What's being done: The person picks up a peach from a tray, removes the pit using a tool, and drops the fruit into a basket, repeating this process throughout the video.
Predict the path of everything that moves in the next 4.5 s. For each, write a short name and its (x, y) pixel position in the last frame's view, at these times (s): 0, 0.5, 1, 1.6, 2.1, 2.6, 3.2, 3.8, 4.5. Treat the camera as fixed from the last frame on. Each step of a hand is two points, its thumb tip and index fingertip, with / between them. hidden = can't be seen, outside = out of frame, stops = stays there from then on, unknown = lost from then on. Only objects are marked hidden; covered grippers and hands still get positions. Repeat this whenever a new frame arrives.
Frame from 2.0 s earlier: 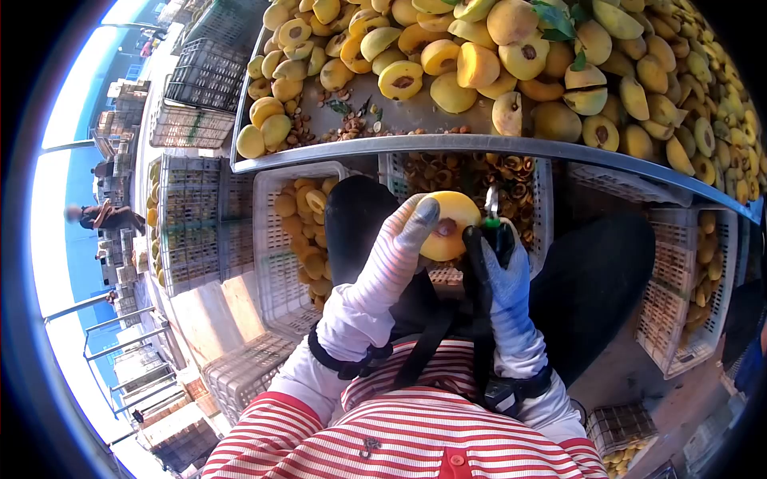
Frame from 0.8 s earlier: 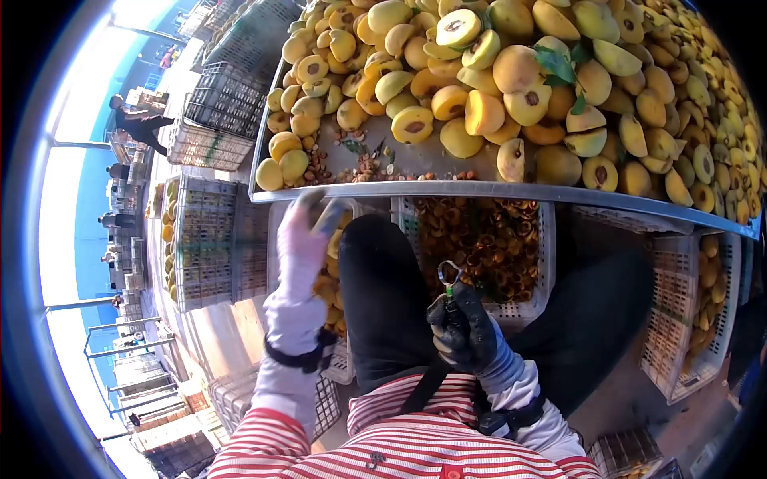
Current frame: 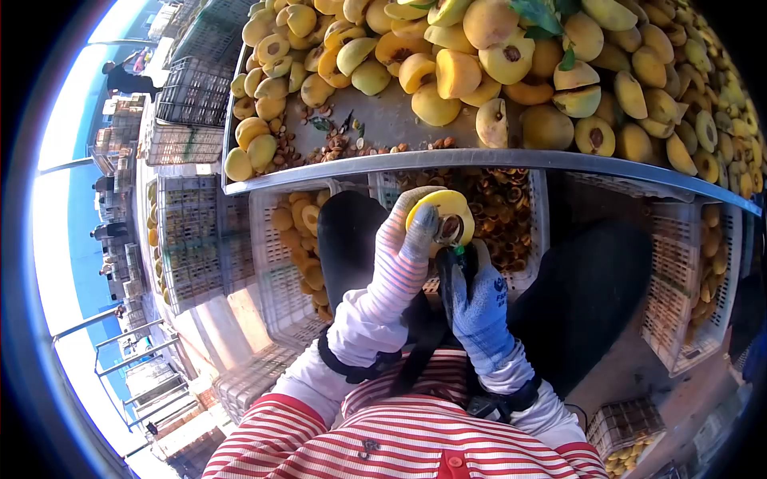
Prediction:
green-handled pitting tool: (458, 248) (468, 269) (450, 297) (442, 282) (463, 242) (477, 227) (459, 274) (452, 294) (490, 241)
yellow peach half: (441, 222) (452, 246) (442, 265) (269, 226) hidden hidden hidden hidden hidden
yellow peach half: (435, 104) (435, 104) (435, 104) (435, 104) (438, 155) (440, 231) (438, 249) (367, 246) hidden
orange peach half: (458, 74) (458, 74) (458, 74) (458, 74) (458, 74) (458, 74) (458, 74) (458, 74) (367, 92)
left hand: (432, 209)/(444, 193) (448, 233)/(454, 211) (441, 245)/(452, 240) (284, 224)/(276, 217) (441, 111)/(397, 89) (453, 247)/(445, 202) (433, 250)/(436, 228) (348, 241)/(385, 242) (395, 112)/(368, 77)
right hand: (447, 267)/(467, 239) (447, 292)/(468, 260) (463, 283)/(438, 323) (453, 276)/(428, 306) (470, 253)/(445, 276) (453, 254)/(466, 231) (447, 294)/(455, 269) (467, 284)/(442, 325) (488, 247)/(464, 264)

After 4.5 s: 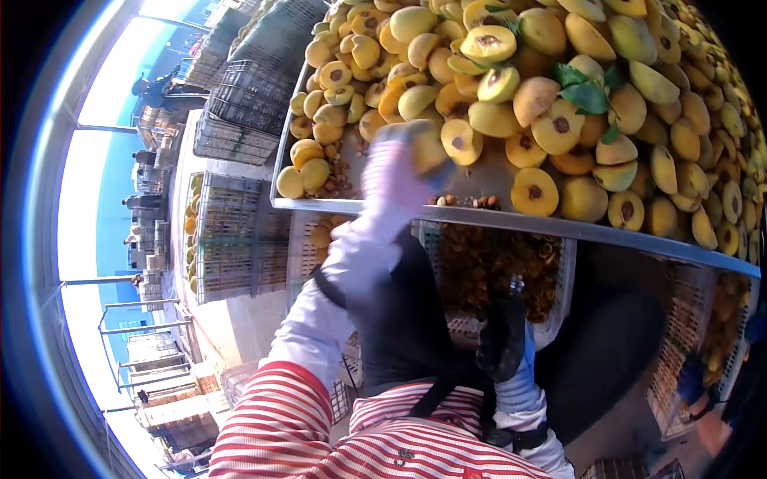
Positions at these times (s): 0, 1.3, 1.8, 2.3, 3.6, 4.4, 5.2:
green-handled pitting tool: (515, 297) (488, 309) (492, 331) (490, 340) (489, 310) (472, 334) (466, 341)
orange peach half: (425, 146) (335, 177) stops
yellow peach half: hidden (475, 286) (486, 313) (401, 283) hidden hidden hidden
golden peach half: (461, 141) (461, 141) (461, 141) (461, 141) (461, 303) (460, 331) (397, 319)
left hand: (448, 166)/(427, 129) (473, 275)/(485, 258) (496, 301)/(503, 286) (371, 267)/(384, 253) (460, 286)/(468, 269) (466, 301)/(479, 290) (365, 286)/(396, 273)
right hand: (513, 302)/(488, 314) (473, 329)/(494, 305) (468, 351)/(483, 332) (503, 337)/(478, 366) (473, 319)/(482, 306) (466, 348)/(478, 330) (488, 333)/(458, 365)

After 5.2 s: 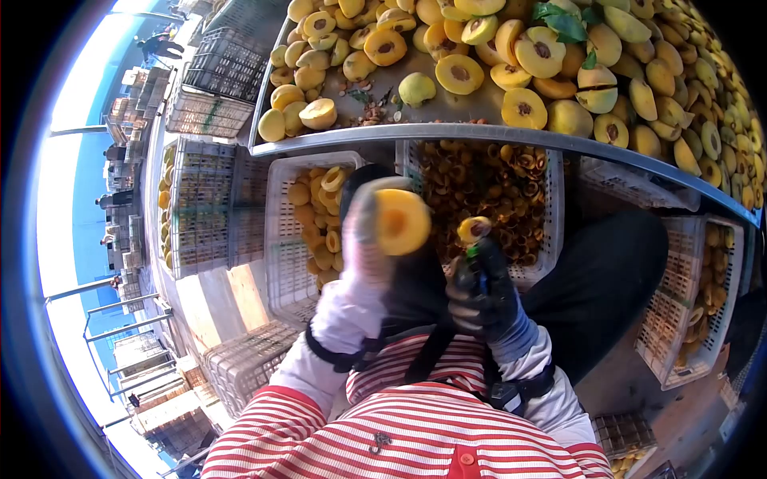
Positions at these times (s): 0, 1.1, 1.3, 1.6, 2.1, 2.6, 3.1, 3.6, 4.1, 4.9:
green-handled pitting tool: (473, 251) (492, 221) (490, 230) (489, 233) (487, 239) (504, 214) (525, 197) (491, 232) (490, 250) (466, 248)
small greenish peach half: (416, 89) (490, 186) (488, 194) (496, 207) (380, 203) hidden hidden hidden hidden hidden
yellow peach half: (459, 74) (459, 74) (459, 74) (459, 74) (459, 74) (476, 64) (497, 168) (479, 191) (493, 212) (320, 194)
left hand: (362, 190)/(392, 183) (488, 161)/(499, 160) (497, 171)/(500, 165) (518, 204)/(520, 189) (338, 187)/(369, 170) (484, 84)/(468, 60) (497, 175)/(488, 139) (478, 183)/(483, 170) (491, 190)/(498, 192) (332, 181)/(323, 171)
right hand: (495, 242)/(469, 279) (484, 237)/(497, 213) (467, 247)/(483, 221) (497, 237)/(476, 269) (499, 232)/(469, 264) (500, 224)/(478, 243) (505, 204)/(506, 199) (470, 250)/(486, 226) (504, 240)/(474, 268) (475, 239)/(463, 265)

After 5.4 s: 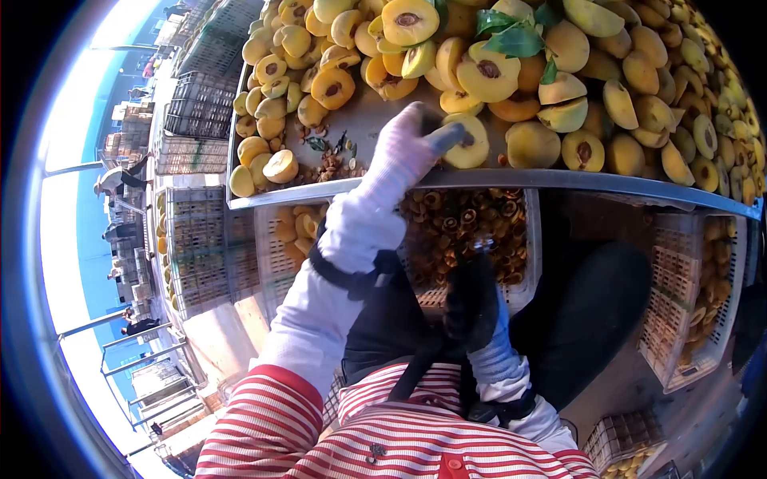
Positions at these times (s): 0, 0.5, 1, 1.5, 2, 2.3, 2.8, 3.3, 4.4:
green-handled pitting tool: (479, 256) (468, 265) (453, 287) (463, 274) (462, 289) (466, 289) (463, 299) (451, 313) (421, 302)
yellow peach half: (464, 140) (431, 246) (434, 267) (443, 266) (445, 274) (448, 271) (447, 282) (446, 296) (310, 285)
left hand: (464, 135)/(445, 128) (421, 231)/(423, 209) (427, 249)/(444, 239) (436, 273)/(446, 236) (448, 253)/(456, 252) (452, 263)/(456, 248) (465, 275)/(465, 269) (446, 286)/(460, 269) (292, 275)/(300, 259)
right hand: (475, 274)/(455, 281) (440, 279)/(454, 259) (442, 303)/(458, 272) (449, 302)/(455, 280) (451, 309)/(456, 287) (450, 308)/(456, 285) (445, 318)/(446, 297) (455, 325)/(434, 334) (434, 295)/(410, 327)

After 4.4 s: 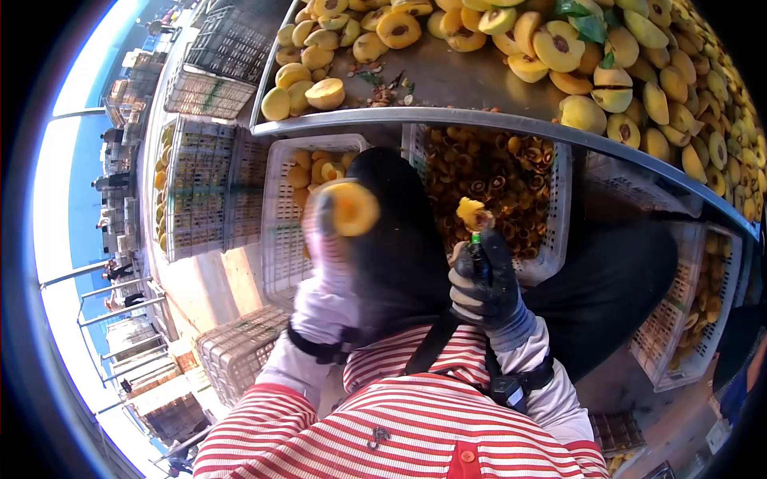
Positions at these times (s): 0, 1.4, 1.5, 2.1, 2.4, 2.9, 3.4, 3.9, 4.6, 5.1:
green-handled pitting tool: (476, 237) (515, 206) (521, 203) (497, 188) (505, 195) (520, 211) (537, 229) (515, 228) (516, 228) (502, 252)
yellow-green peach half: hidden (453, 68) (449, 64) (475, 165) (481, 185) (481, 191) (481, 198) (493, 202) (518, 200) (508, 212)
green leaf sprig: hidden (412, 46) (419, 53) (494, 134) hidden hidden hidden hidden hidden (470, 287)
left hand: (333, 192)/(340, 180) (455, 72)/(441, 54) (453, 73)/(444, 48) (483, 182)/(466, 127) (481, 209)/(466, 170) (484, 215)/(469, 162) (485, 194)/(480, 169) (491, 194)/(486, 165) (533, 189)/(532, 167) (522, 221)/(518, 183)
right hand: (487, 233)/(464, 261) (517, 212)/(495, 228) (520, 209)/(495, 226) (495, 206)/(483, 199) (492, 214)/(505, 178) (499, 209)/(520, 182) (510, 234)/(523, 209) (499, 252)/(519, 224) (502, 248)/(507, 228) (517, 242)/(487, 272)

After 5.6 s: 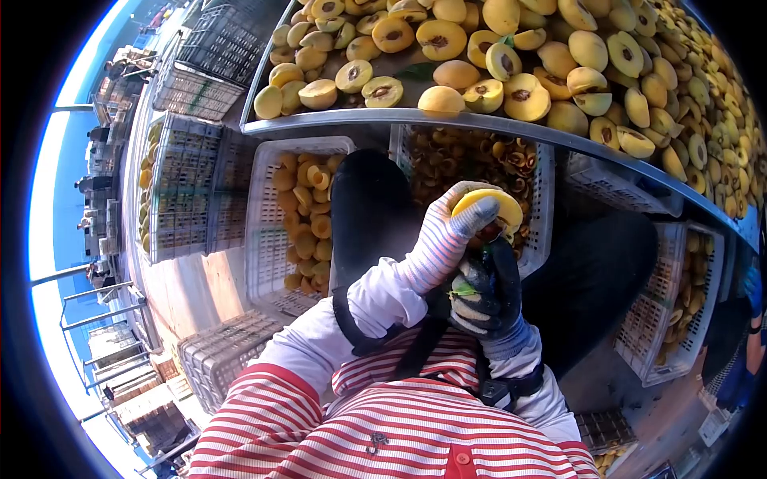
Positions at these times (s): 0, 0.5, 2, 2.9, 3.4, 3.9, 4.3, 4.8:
green-handled pitting tool: (478, 248) (495, 237) (485, 223) (505, 191) (532, 182) (520, 188) (511, 202) (502, 226)
yellow-green peach half: (487, 213) (376, 199) hidden hidden hidden hidden hidden hidden
orange-yellow peach half: (441, 101) (441, 101) (478, 194) hidden hidden hidden hidden hidden
pale yellow peach half: (382, 92) (382, 92) (382, 92) (419, 76) (514, 164) (480, 190) (475, 186) (481, 195)
green leaf sprig: (464, 289) (464, 257) hidden hidden hidden hidden hidden hidden
left hand: (498, 203)/(499, 191) (366, 181)/(370, 176) (482, 175)/(488, 167) (429, 93)/(416, 69) (496, 188)/(516, 142) (495, 174)/(500, 171) (488, 170)/(492, 166) (488, 175)/(492, 161)
right hand: (502, 240)/(478, 272) (515, 231)/(488, 263) (494, 227)/(465, 241) (500, 197)/(481, 200) (505, 191)/(515, 176) (500, 200)/(501, 184) (498, 210)/(503, 197) (495, 237)/(509, 212)

